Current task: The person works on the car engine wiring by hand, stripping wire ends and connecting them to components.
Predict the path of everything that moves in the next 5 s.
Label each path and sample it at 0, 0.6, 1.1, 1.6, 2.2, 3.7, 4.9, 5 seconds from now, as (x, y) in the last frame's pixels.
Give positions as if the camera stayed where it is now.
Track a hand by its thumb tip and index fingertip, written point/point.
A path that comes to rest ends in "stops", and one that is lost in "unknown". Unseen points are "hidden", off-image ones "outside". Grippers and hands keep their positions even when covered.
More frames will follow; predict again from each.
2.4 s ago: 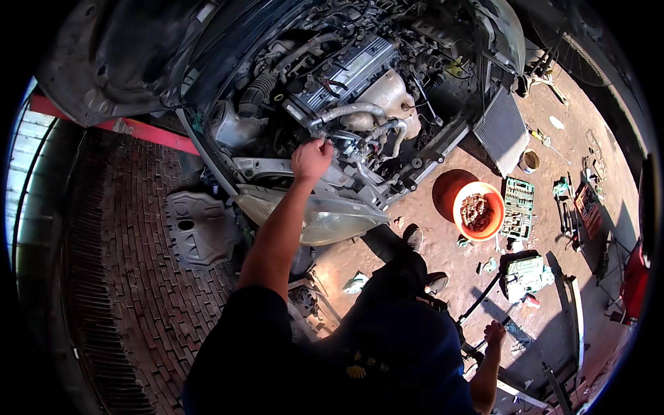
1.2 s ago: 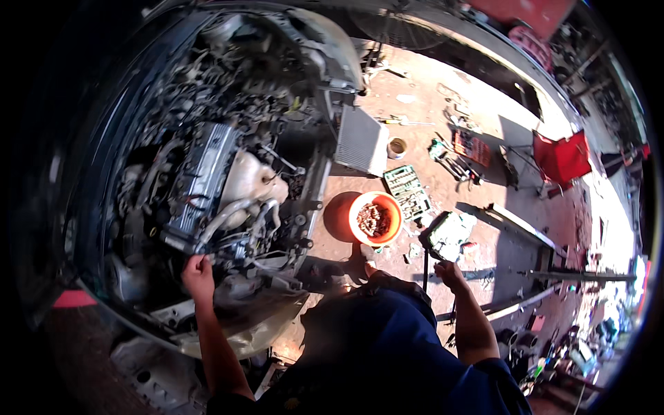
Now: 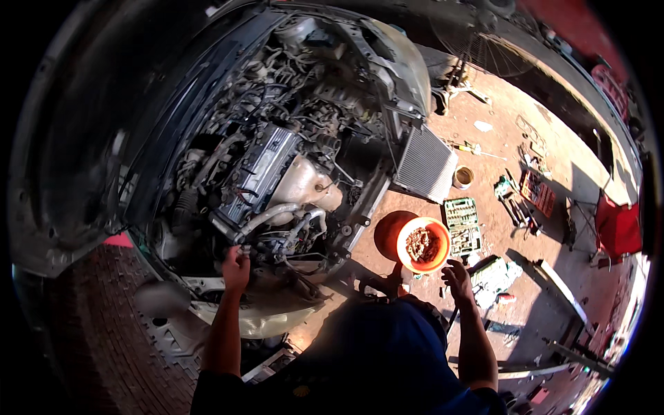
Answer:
black electrical tape roll: hidden hidden hidden hidden hidden hidden (450, 155) (405, 179)
grey-sleeved wiring harness with connector and coloured wires: (252, 252) (266, 240) (268, 240) (270, 241) hidden hidden hidden hidden
left hand: (247, 254)/(241, 244) (258, 252)/(247, 243) (258, 251)/(248, 243) (258, 249)/(248, 241) (277, 247)/(278, 244) (291, 241)/(286, 230) (321, 263)/(329, 252) (328, 252)/(332, 237)
right hand: (446, 270)/(448, 263) (315, 248)/(300, 220) (307, 257)/(290, 236) (300, 255)/(296, 239) (285, 258)/(299, 256) (586, 171)/(584, 172) (440, 153)/(446, 150) (397, 181)/(401, 174)

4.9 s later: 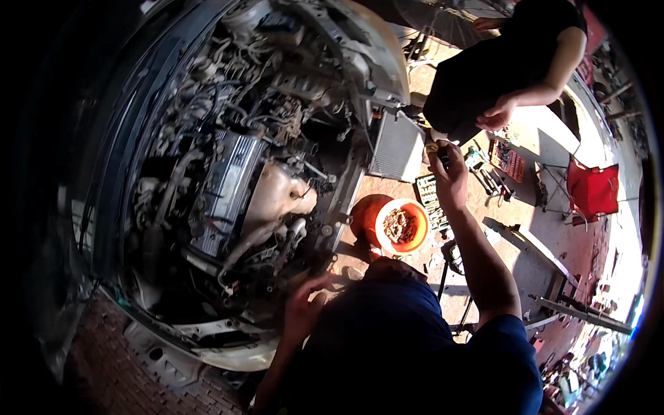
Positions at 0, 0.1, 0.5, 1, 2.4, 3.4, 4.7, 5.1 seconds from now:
black electrical tape roll: (443, 155) (399, 188) (327, 257) (325, 300) (305, 279) hidden (246, 246) (294, 256)
grey-sleeved wiring harness with connector and coloured wires: hidden hidden (259, 264) (259, 264) (259, 264) (294, 260) (246, 257) (279, 268)
left hand: (322, 293)/(327, 278) (329, 283)/(329, 265) (325, 270)/(310, 251) (316, 302)/(317, 302) (296, 293)/(299, 294) (317, 264)/(307, 261) (253, 270)/(254, 265) (275, 281)/(279, 277)
right hand: (432, 153)/(437, 149) (391, 192)/(393, 182) (333, 274)/(326, 247) (320, 306)/(325, 302) (307, 285)/(312, 273) (324, 254)/(322, 254) (234, 244)/(230, 254) (282, 257)/(284, 262)

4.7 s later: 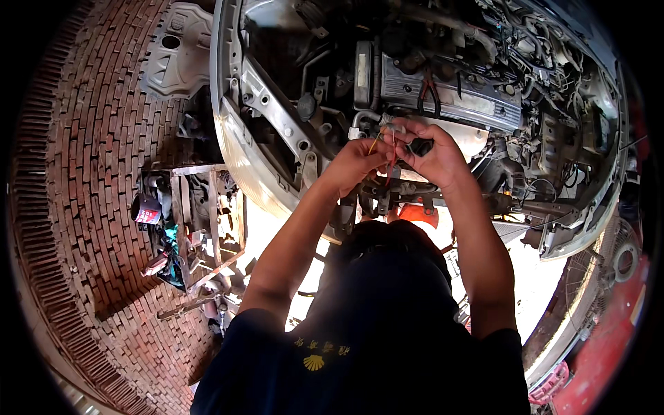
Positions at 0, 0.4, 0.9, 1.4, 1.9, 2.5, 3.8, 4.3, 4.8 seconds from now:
black electrical tape roll: (420, 146) (420, 204) (415, 201) (409, 199) (409, 191) hidden hidden hidden hidden
grey-sleeved wiring harness with connector and coloured wires: (386, 131) (387, 177) (383, 176) (381, 175) (384, 173) (383, 173) (371, 168) (369, 170) (364, 167)
left hand: (390, 159)/(395, 158) (385, 189)/(389, 191) (384, 200)/(376, 195) (386, 188)/(388, 187) (383, 186)/(385, 182) (389, 191)/(384, 182) (366, 175)/(377, 183) (364, 177)/(377, 188) (358, 171)/(375, 173)
right hand: (419, 131)/(399, 122) (413, 189)/(407, 191) (388, 189)/(389, 192) (406, 178)/(398, 177) (407, 175)/(402, 176) (393, 180)/(394, 179) (385, 181)/(389, 183) (378, 182)/(382, 183) (384, 179)/(388, 178)

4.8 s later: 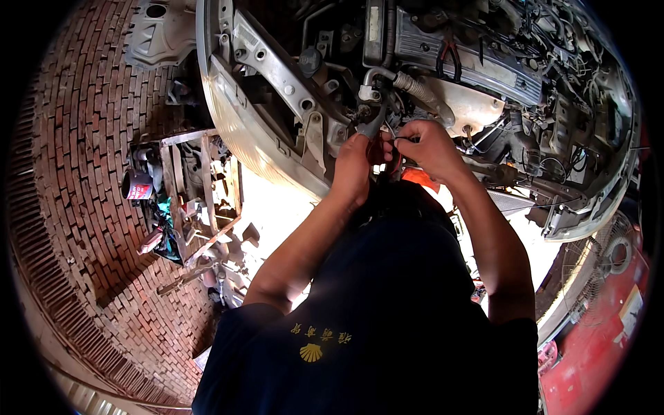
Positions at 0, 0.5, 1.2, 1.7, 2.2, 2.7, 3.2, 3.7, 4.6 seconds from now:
black electrical tape roll: hidden hidden hidden hidden hidden (404, 159) (434, 124) (468, 85) (453, 50)
grey-sleeved wiring harness with connector and coloured wires: (372, 129) (389, 135) (393, 138) (393, 138) (381, 135) (381, 135) (382, 129) (391, 129) (387, 122)
left hand: (368, 133)/(387, 136) (397, 151)/(395, 146) (399, 153)/(398, 152) (397, 150)/(396, 152) (387, 144)/(389, 145) (395, 153)/(384, 149) (390, 148)/(383, 144) (392, 139)/(391, 141) (381, 130)/(394, 138)
right hand: (397, 143)/(401, 142) (402, 144)/(403, 146) (408, 150)/(409, 150) (402, 150)/(402, 148) (404, 154)/(406, 149) (398, 161)/(407, 157) (392, 169)/(398, 160) (453, 88)/(455, 76) (404, 135)/(406, 136)

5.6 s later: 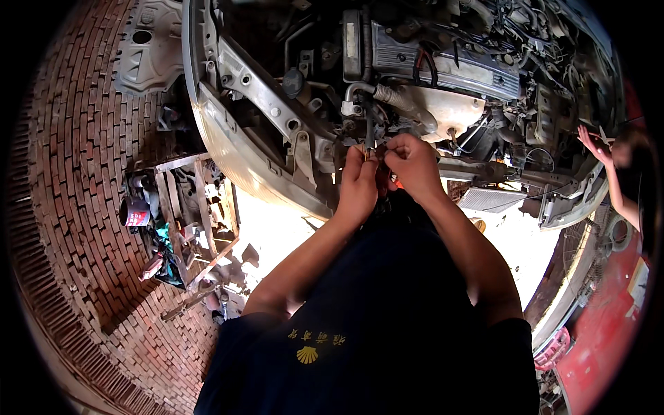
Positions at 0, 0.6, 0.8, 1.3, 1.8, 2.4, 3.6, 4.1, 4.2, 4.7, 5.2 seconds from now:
grey-sleeved wiring harness with connector and coloured wires: (370, 142) (375, 139) (375, 137) (386, 132) (380, 131) (376, 133) (379, 131) (380, 130) (379, 130) (377, 134) (375, 134)
left hand: (374, 154)/(377, 155) (365, 153)/(375, 149) (359, 149)/(368, 144) (373, 136)/(378, 137) (381, 134)/(388, 137) (392, 141)/(391, 143) (392, 139)/(384, 147) (394, 139)/(387, 145) (394, 139)/(389, 145) (398, 142)/(396, 142) (394, 141)/(390, 144)
right hand: (386, 152)/(387, 148) (399, 141)/(398, 137) (399, 143)/(400, 136) (402, 145)/(405, 140) (404, 147)/(406, 142) (402, 151)/(408, 146) (400, 157)/(402, 153) (406, 154)/(411, 154) (408, 151)/(410, 150) (410, 143)/(408, 148) (411, 144)/(407, 148)

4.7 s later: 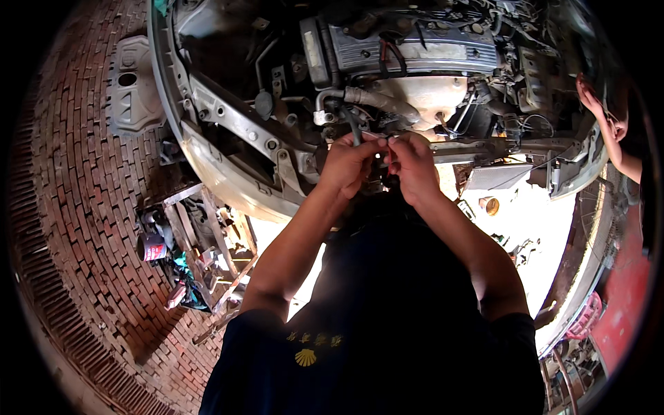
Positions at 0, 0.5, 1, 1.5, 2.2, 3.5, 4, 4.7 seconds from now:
right hand: (392, 138)/(391, 144) (394, 139)/(392, 143) (386, 149)/(388, 142) (382, 153)/(381, 154) (382, 158)/(388, 147) (383, 150)/(387, 145) (381, 157)/(380, 157) (380, 148)/(382, 157)

